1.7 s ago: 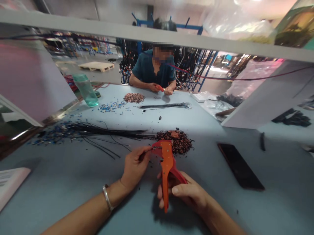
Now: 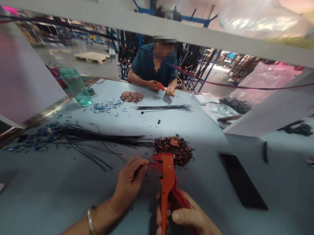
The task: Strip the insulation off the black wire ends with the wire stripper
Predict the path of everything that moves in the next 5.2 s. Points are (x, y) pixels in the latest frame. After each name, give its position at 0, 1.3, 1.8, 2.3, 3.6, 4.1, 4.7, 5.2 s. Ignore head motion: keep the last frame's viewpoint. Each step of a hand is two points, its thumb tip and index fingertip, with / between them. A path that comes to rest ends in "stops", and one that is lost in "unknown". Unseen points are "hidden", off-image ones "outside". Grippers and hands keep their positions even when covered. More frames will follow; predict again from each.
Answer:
orange and red wire stripper: (168, 183) (167, 186) (177, 185) (166, 191) (170, 188) (166, 195) (168, 190) (169, 189)
left hand: (147, 165)/(150, 167) (146, 164)/(150, 166) (147, 165)/(151, 164) (149, 166)/(151, 170) (157, 173)/(158, 177) (149, 168)/(150, 170) (155, 173)/(155, 177) (157, 175)/(156, 179)
right hand: (174, 221)/(161, 206) (167, 232)/(155, 205) (169, 206)/(168, 197) (172, 195)/(168, 177) (181, 194)/(175, 191) (177, 196)/(169, 180) (176, 197)/(170, 178) (180, 196)/(172, 193)

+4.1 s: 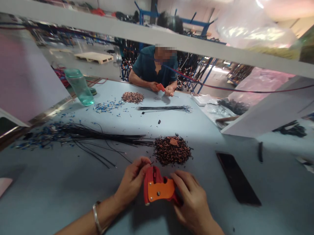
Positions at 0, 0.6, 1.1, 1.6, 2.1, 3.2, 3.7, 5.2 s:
orange and red wire stripper: (166, 191) (167, 186) (168, 185) (170, 185) (166, 186) (168, 181) (166, 192) (170, 186)
short black wire: (150, 164) hidden hidden hidden (152, 158) (144, 171) (151, 166) (152, 166)
left hand: (150, 165)/(151, 167) (156, 169)/(155, 173) (158, 171)/(157, 175) (155, 167)/(154, 169) (152, 163)/(152, 157) (148, 161)/(145, 161) (151, 168)/(151, 166) (151, 166)/(152, 170)
right hand: (176, 192)/(169, 176) (175, 193)/(170, 175) (179, 192)/(172, 189) (176, 186)/(173, 171) (174, 189)/(169, 171) (176, 186)/(172, 170) (172, 193)/(168, 174) (169, 199)/(162, 195)

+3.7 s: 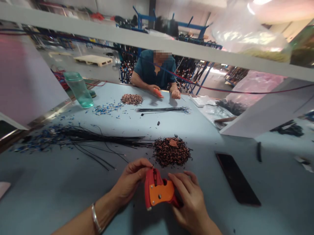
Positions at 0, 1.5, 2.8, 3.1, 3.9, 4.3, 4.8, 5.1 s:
orange and red wire stripper: (166, 193) (170, 187) (175, 186) (174, 185) (177, 186) (174, 183) (173, 187) (174, 186)
left hand: (151, 169)/(151, 168) (151, 168)/(152, 172) (150, 164)/(150, 168) (151, 166)/(151, 171) (154, 170)/(154, 171) (153, 167)/(151, 174) stops
right hand: (173, 195)/(168, 176) (169, 200)/(162, 197) (169, 197)/(170, 203) (170, 201)/(163, 194) (170, 195)/(173, 207) (171, 198)/(164, 192) (169, 199)/(167, 202) (171, 199)/(166, 197)

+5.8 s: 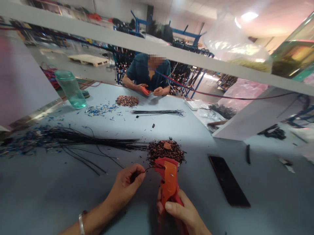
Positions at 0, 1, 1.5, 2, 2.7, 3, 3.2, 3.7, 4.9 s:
orange and red wire stripper: (170, 189) (170, 190) (167, 192) (163, 191) (166, 191) (164, 195) (164, 196) (164, 196) (163, 190)
short black wire: (148, 169) (143, 167) (143, 171) (145, 169) (145, 171) (145, 172) (145, 173) (142, 173) (140, 163)
left hand: (145, 172)/(143, 181) (139, 172)/(139, 178) (143, 177)/(148, 166) (143, 170)/(144, 174) (143, 173)/(144, 174) (143, 173)/(146, 176) (143, 175)/(147, 178) (143, 173)/(146, 178) (142, 169)/(147, 165)
right hand: (166, 204)/(159, 198) (166, 208)/(158, 201) (160, 208)/(163, 208) (161, 208)/(151, 200) (165, 207)/(156, 197) (163, 211)/(156, 202) (163, 212)/(155, 203) (159, 210)/(158, 210) (158, 202)/(160, 208)

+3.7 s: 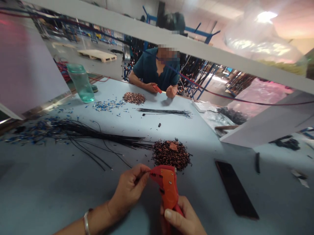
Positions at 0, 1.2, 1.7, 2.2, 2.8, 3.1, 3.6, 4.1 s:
orange and red wire stripper: (170, 197) (170, 191) (169, 194) (178, 194) (225, 180) (173, 195) (174, 194) (174, 197)
short black wire: (149, 172) (145, 162) (148, 171) (149, 176) (145, 165) (148, 170) stops
left hand: (150, 172)/(152, 178) (149, 168)/(154, 164) (148, 171)/(150, 174) (145, 175)/(146, 188) (140, 166)/(135, 182) (145, 168)/(142, 184) (148, 168)/(146, 183) (149, 170)/(147, 187)
right hand: (165, 212)/(163, 211) (165, 203)/(165, 209) (167, 210)/(165, 212) (181, 211)/(176, 224) (217, 187)/(207, 181) (176, 217)/(163, 210) (176, 220)/(163, 205) (171, 216)/(165, 211)

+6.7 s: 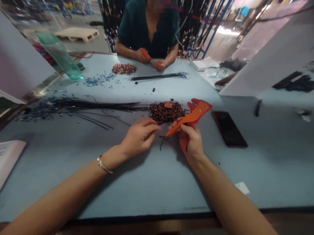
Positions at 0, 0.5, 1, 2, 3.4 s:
orange and red wire stripper: (190, 119) (194, 118) (183, 119) (171, 127) (172, 126)
short black wire: (162, 140) (162, 140) (158, 132) stops
left hand: (154, 132)/(161, 131) (159, 135)/(165, 131) (157, 129)/(157, 131) stops
right hand: (181, 125)/(180, 121) (186, 122)/(185, 117) (176, 127)/(175, 122) (170, 140)/(162, 134) (169, 138)/(165, 133)

